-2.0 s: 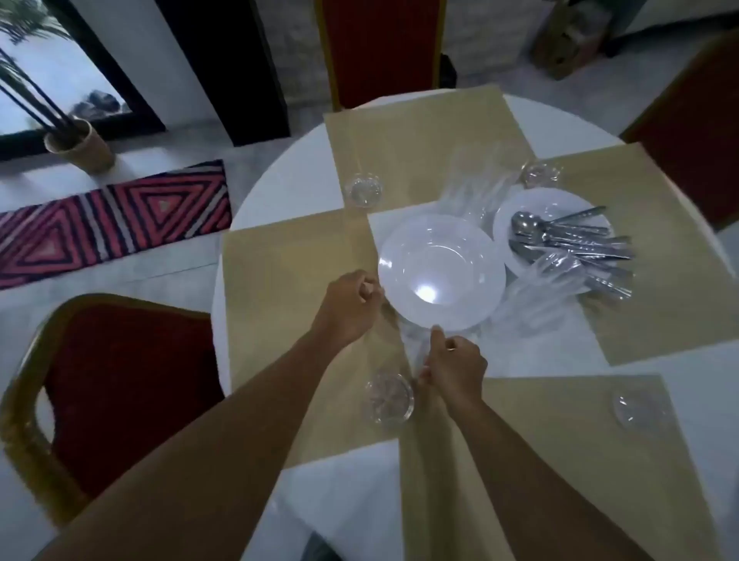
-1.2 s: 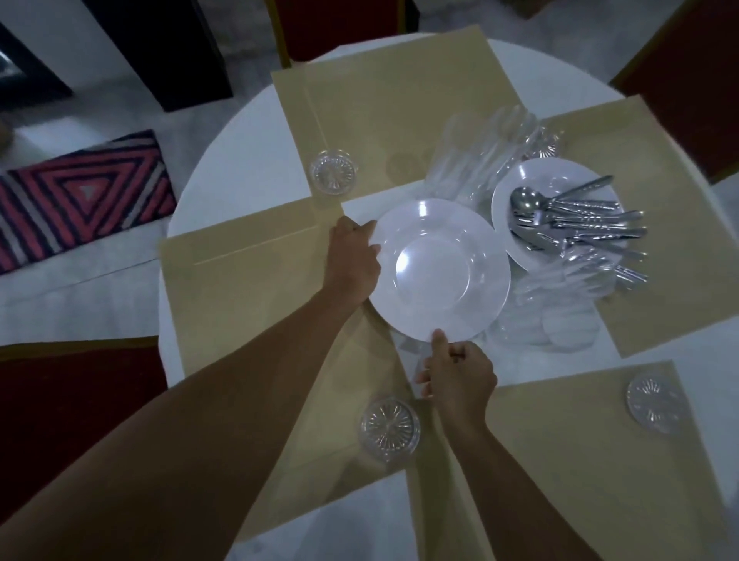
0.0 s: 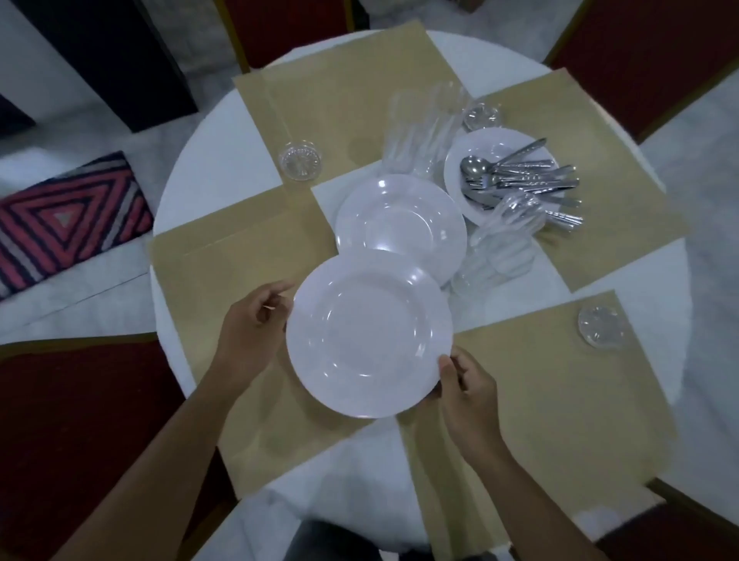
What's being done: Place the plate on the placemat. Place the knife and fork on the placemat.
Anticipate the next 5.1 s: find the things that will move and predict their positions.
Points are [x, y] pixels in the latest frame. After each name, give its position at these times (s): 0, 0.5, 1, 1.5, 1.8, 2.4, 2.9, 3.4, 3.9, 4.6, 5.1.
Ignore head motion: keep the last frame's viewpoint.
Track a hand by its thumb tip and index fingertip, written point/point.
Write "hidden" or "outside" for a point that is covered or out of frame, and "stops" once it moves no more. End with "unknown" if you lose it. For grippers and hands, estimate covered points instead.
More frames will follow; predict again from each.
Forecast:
white dinner plate: [369, 333] [504, 418] [560, 417] [562, 413] stops
silver table knife: hidden hidden hidden hidden hidden [542, 212] [542, 212] [534, 227] [604, 264] [519, 401] [452, 471]
silver fork: hidden hidden hidden hidden hidden [555, 209] [555, 209] [542, 213] [593, 243] [542, 372] [513, 403]
left hand: [287, 299]/[296, 281] [423, 414]/[428, 400] [489, 424]/[492, 412] [500, 423]/[495, 408] [502, 394]/[491, 380] [577, 271]/[583, 271] [569, 231]/[576, 232] [565, 248]/[560, 247] [614, 304]/[610, 299] [517, 458]/[516, 465] [468, 518]/[455, 515]
right hand: [446, 358]/[430, 359] [582, 420]/[575, 440] [636, 412]/[627, 401] [638, 403]/[628, 394] [651, 393]/[647, 383] [640, 297]/[632, 287] [600, 220]/[594, 207] [574, 229]/[567, 217] [603, 275]/[601, 259] [557, 421]/[551, 400] [521, 449]/[520, 436]

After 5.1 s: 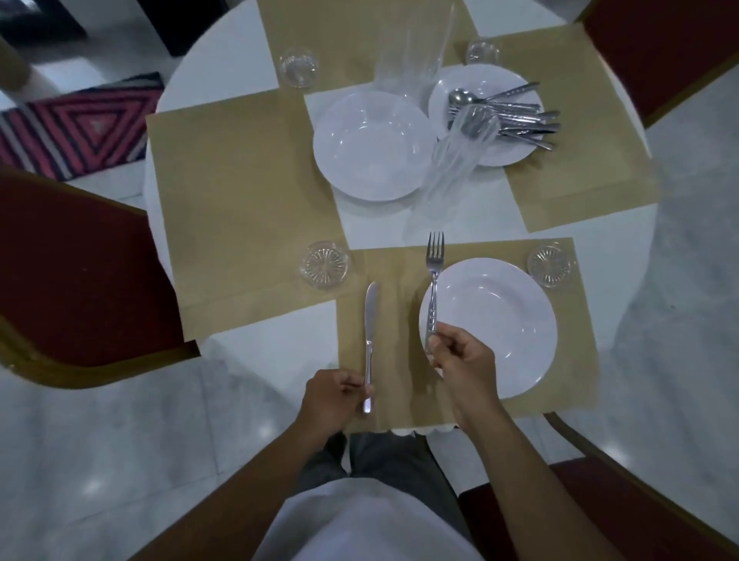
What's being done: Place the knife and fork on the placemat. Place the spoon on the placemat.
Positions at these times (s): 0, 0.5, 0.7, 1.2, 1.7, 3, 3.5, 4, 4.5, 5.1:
silver fork: [433, 291] [419, 296] [419, 297] [419, 300] [408, 313] [383, 352] stops
left hand: [377, 390]/[367, 388] [361, 383]/[363, 385] [361, 384]/[362, 385] [360, 381]/[359, 393] [340, 369]/[331, 329] [346, 353]/[344, 321] [483, 238]/[493, 234] [490, 235]/[493, 193] [489, 231]/[492, 193] [483, 232]/[490, 196]
right hand: [433, 335]/[434, 323] [418, 339]/[419, 327] [418, 341]/[419, 328] [418, 343]/[421, 330] [405, 361]/[407, 348] [401, 368]/[401, 369] [506, 288]/[506, 277] [555, 168]/[548, 162] [519, 100]/[500, 87] [508, 92]/[500, 93]

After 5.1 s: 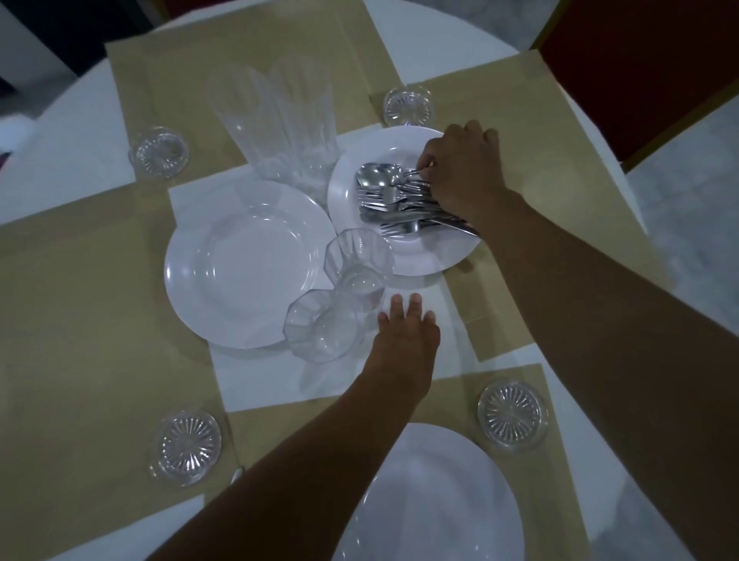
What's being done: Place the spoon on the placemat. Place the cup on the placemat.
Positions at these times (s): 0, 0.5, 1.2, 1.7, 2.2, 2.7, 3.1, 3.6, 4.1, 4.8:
silver spoon: [409, 172] [430, 163] [452, 381] outside [291, 549] [303, 539] [301, 549] outside stops
left hand: [417, 360]/[424, 304] [416, 359]/[426, 303] [367, 460]/[389, 433] outside/[208, 549] outside/[209, 540] outside/[211, 536] outside/[216, 535] [289, 487]/[304, 445] [338, 418]/[346, 397] [331, 398]/[341, 386]
right hand: [434, 165]/[424, 165] [452, 169]/[440, 167] [459, 395]/[454, 392] outside outside outside outside [371, 506]/[374, 545] [412, 356]/[400, 369] [354, 313]/[373, 231]

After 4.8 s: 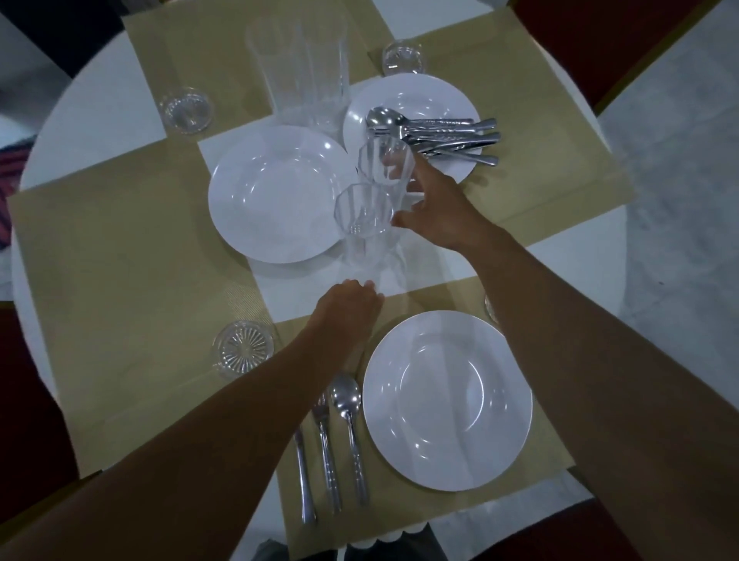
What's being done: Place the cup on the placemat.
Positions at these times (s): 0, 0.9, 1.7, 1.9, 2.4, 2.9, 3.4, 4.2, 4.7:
tall clear drinking glass: [385, 176] [555, 268] [551, 289] [513, 249] stops
tan placemat: [421, 407] [421, 407] [421, 407] [421, 407] [422, 406] [423, 400] [422, 386] [419, 382] [419, 380]
left hand: [362, 304]/[369, 297] [363, 312]/[379, 289] [368, 310]/[372, 292] [360, 311]/[375, 301] [433, 296]/[448, 274] [428, 282]/[432, 267] [419, 272]/[422, 254] [413, 269]/[413, 252] [416, 267]/[413, 243]
right hand: [380, 222]/[391, 152] [527, 294]/[569, 249] [526, 318]/[573, 274] [540, 319]/[585, 290] [562, 326]/[558, 315] [552, 308]/[550, 302] [542, 285]/[536, 277] [537, 278]/[532, 272] [543, 282]/[529, 276]

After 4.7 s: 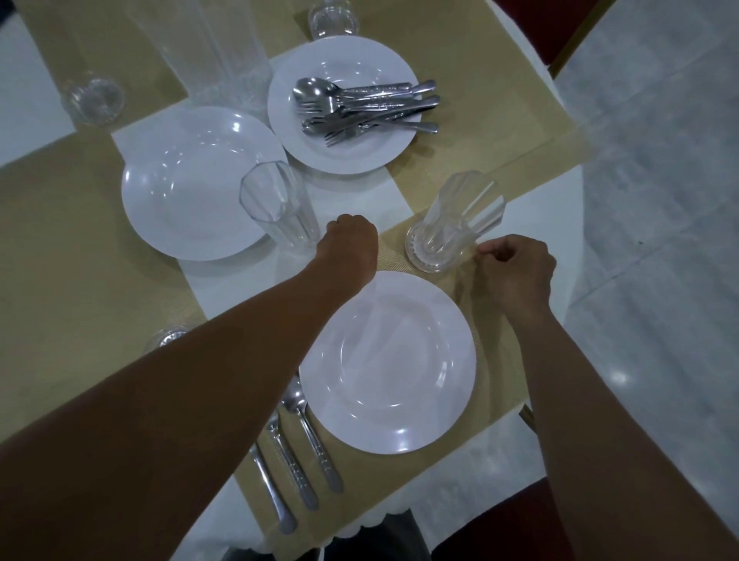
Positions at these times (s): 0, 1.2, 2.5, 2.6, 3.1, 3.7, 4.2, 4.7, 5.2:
silver fork: [290, 457] [290, 457] [290, 457] [290, 457] [290, 457] [268, 439] [267, 443] [268, 452] [268, 452]
left hand: [357, 250]/[353, 225] [262, 352]/[270, 333] [305, 375]/[299, 345] [282, 374]/[281, 349] [247, 498]/[228, 439] [273, 517]/[241, 437] [271, 519]/[240, 436] [244, 492]/[217, 434] [245, 492]/[216, 433]
right hand: [493, 255]/[478, 250] [473, 361]/[481, 336] [473, 383]/[484, 351] [474, 382]/[491, 351] [290, 462]/[281, 454] [265, 453]/[271, 438] [264, 452]/[274, 441] [321, 456]/[326, 447] [315, 462]/[326, 447]

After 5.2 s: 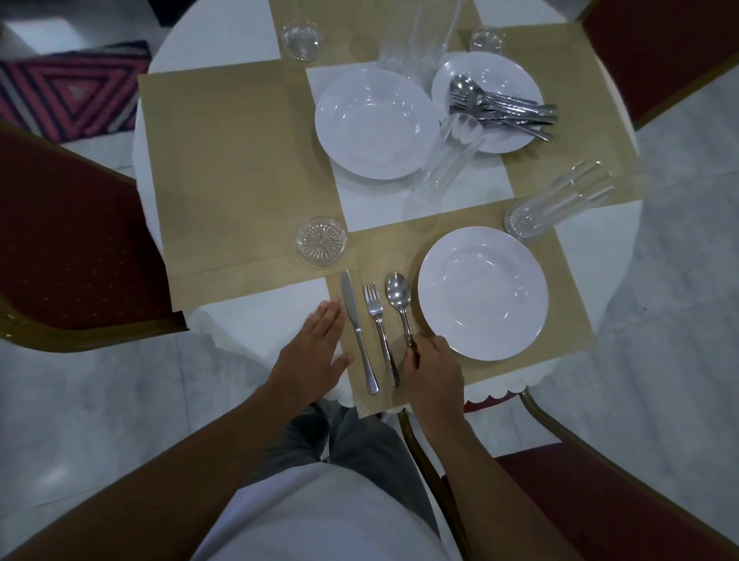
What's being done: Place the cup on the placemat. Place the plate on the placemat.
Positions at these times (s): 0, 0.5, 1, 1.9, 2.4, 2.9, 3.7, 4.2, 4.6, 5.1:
silver table knife: [359, 332] [359, 332] [359, 332] [358, 331] [343, 315] stops
left hand: [353, 351]/[340, 303] [354, 350]/[341, 303] [350, 352]/[340, 303] [345, 352]/[340, 301] [327, 332]/[332, 299] [277, 287]/[279, 254] [173, 223]/[195, 196] [149, 140]/[175, 121] [156, 105]/[194, 91] [158, 61]/[202, 63]
right hand: [410, 344]/[414, 341] [414, 344]/[418, 340] [431, 357]/[429, 355] [365, 377]/[371, 379] [357, 344]/[360, 340] [310, 290]/[309, 263] [203, 236]/[225, 209] [191, 155]/[212, 139] [188, 130]/[225, 122] [186, 97]/[225, 98]

